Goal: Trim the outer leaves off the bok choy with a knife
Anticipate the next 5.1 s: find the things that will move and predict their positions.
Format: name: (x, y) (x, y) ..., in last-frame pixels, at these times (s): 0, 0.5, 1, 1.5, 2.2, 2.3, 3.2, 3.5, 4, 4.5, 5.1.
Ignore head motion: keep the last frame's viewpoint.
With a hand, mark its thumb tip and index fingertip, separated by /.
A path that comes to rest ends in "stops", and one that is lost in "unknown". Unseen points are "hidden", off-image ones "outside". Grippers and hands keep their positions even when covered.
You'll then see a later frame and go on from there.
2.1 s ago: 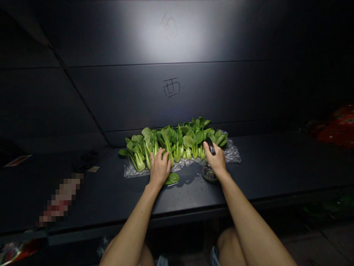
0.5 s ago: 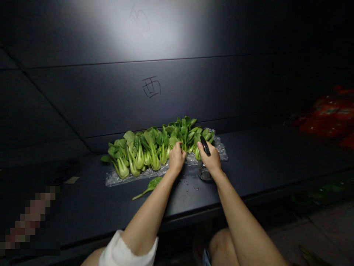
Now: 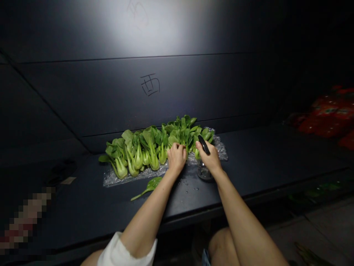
clear spray bottle with black nozzle: (204, 163) (202, 163) (199, 163) (201, 164) (188, 164) (187, 164) (181, 165) (177, 166) (175, 167) (174, 168) (172, 167)
left hand: (184, 149)/(185, 148) (179, 150)/(180, 148) (172, 153)/(173, 149) (159, 159)/(161, 153) (153, 162)/(156, 156) (153, 162)/(155, 156) (148, 163)/(150, 157) (147, 164)/(149, 158) (145, 164)/(147, 158) (146, 164)/(147, 158) (144, 164)/(144, 157)
right hand: (197, 142)/(197, 148) (193, 143)/(193, 149) (191, 143)/(191, 149) (195, 142)/(196, 148) (182, 143)/(184, 150) (181, 143)/(183, 150) (172, 146)/(176, 153) (168, 147)/(171, 152) (165, 148)/(168, 153) (163, 150)/(166, 155) (161, 149)/(166, 154)

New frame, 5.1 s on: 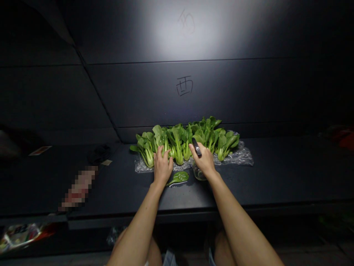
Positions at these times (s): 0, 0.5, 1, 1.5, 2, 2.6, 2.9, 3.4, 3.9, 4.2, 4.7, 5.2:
clear spray bottle with black nozzle: (199, 163) (195, 163) (193, 164) (191, 163) (188, 164) (185, 165) (183, 165) (179, 166) (178, 164) (177, 164) (174, 163) (173, 165)
left hand: (170, 157)/(171, 151) (165, 158)/(165, 151) (163, 157)/(162, 151) (160, 158)/(160, 151) (159, 158)/(159, 152) (158, 159)/(158, 152) (157, 159)/(156, 153) (155, 159)/(155, 153) (154, 159)/(153, 153) (153, 158)/(152, 152) (151, 159)/(149, 152) (148, 159)/(147, 151)
right hand: (190, 145)/(192, 150) (187, 145)/(189, 150) (185, 145)/(187, 150) (183, 144)/(184, 151) (181, 145)/(183, 150) (174, 148)/(178, 153) (171, 149)/(175, 152) (166, 150)/(171, 153) (163, 148)/(169, 151) (164, 146)/(169, 150) (162, 147)/(166, 151) (159, 149)/(163, 153)

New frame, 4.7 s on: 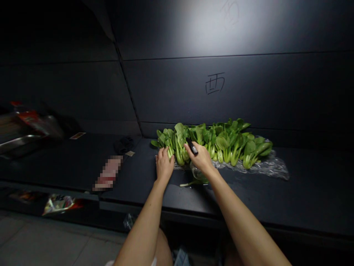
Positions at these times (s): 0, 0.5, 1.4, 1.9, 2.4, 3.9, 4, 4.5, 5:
clear spray bottle with black nozzle: (196, 163) (195, 165) (191, 168) (191, 167) (196, 165) (204, 164) (204, 164) (206, 165) (207, 165)
left hand: (171, 156)/(169, 148) (169, 155)/(168, 147) (163, 155)/(164, 148) (163, 155)/(165, 149) (165, 155)/(168, 150) (174, 157)/(170, 148) stops
right hand: (185, 145)/(187, 150) (182, 147)/(185, 152) (174, 154)/(178, 155) (175, 153)/(179, 154) (184, 148)/(187, 152) (196, 144)/(197, 151) (197, 144)/(198, 151) (198, 144)/(199, 151) (200, 144)/(202, 151)

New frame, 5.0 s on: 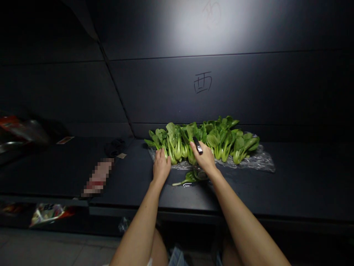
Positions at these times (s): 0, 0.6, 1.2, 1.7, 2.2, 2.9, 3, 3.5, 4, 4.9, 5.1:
clear spray bottle with black nozzle: (199, 163) (202, 162) (204, 161) (210, 163) (214, 163) (218, 164) (218, 164) (222, 164) (226, 165) (229, 166) (229, 166)
left hand: (168, 156)/(164, 148) (168, 156)/(164, 148) (172, 155)/(172, 146) (179, 154)/(178, 146) (184, 156)/(183, 147) (187, 158)/(187, 149) (187, 159)/(187, 149) (188, 159)/(188, 150) (192, 159)/(193, 150) (198, 159)/(200, 150) (202, 161)/(204, 152)
right hand: (191, 143)/(193, 149) (193, 143)/(195, 149) (197, 141)/(199, 148) (204, 141)/(204, 148) (208, 142)/(209, 148) (213, 142)/(212, 148) (213, 142)/(213, 148) (218, 142)/(217, 148) (222, 143)/(221, 149) (226, 142)/(224, 150) (227, 142)/(225, 149)

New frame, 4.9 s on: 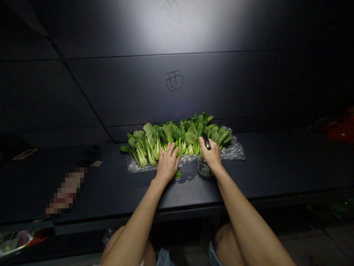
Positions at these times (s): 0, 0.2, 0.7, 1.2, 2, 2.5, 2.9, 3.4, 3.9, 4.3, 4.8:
clear spray bottle with black nozzle: (205, 160) (205, 160) (211, 162) (217, 162) (216, 164) (206, 164) (203, 165) (197, 163) (192, 162) (190, 162) (187, 161)
left hand: (177, 157)/(179, 148) (181, 158)/(183, 149) (186, 161)/(189, 153) (188, 160)/(191, 152) (187, 161)/(190, 152) (179, 159)/(181, 151) (176, 158)/(177, 149) (172, 158)/(173, 149) (168, 159)/(169, 149) (167, 159)/(168, 149) (165, 159)/(166, 149)
right hand: (200, 138)/(200, 145) (201, 138)/(201, 144) (207, 139)/(206, 146) (214, 138)/(212, 146) (211, 140)/(209, 148) (196, 143)/(197, 150) (193, 144)/(194, 153) (186, 143)/(189, 151) (182, 142)/(184, 150) (181, 141)/(183, 150) (180, 140)/(181, 149)

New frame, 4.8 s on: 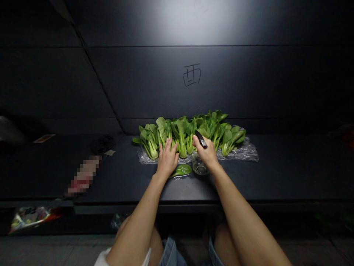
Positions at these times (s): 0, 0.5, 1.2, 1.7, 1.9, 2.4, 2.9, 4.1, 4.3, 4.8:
clear spray bottle with black nozzle: (200, 157) (197, 157) (191, 157) (188, 157) (186, 157) (183, 158) (180, 159) (177, 162) stops
left hand: (176, 153)/(177, 144) (175, 153)/(176, 144) (173, 154)/(174, 144) (171, 153)/(171, 142) (170, 154)/(170, 143) (168, 153)/(168, 142) (167, 153)/(165, 142) (153, 150)/(152, 143) stops
right hand: (194, 136)/(194, 145) (191, 135)/(191, 144) (183, 136)/(184, 144) (179, 136)/(181, 145) (176, 137)/(179, 145) (171, 139)/(175, 146) (167, 141)/(170, 146) (161, 146)/(165, 150) stops

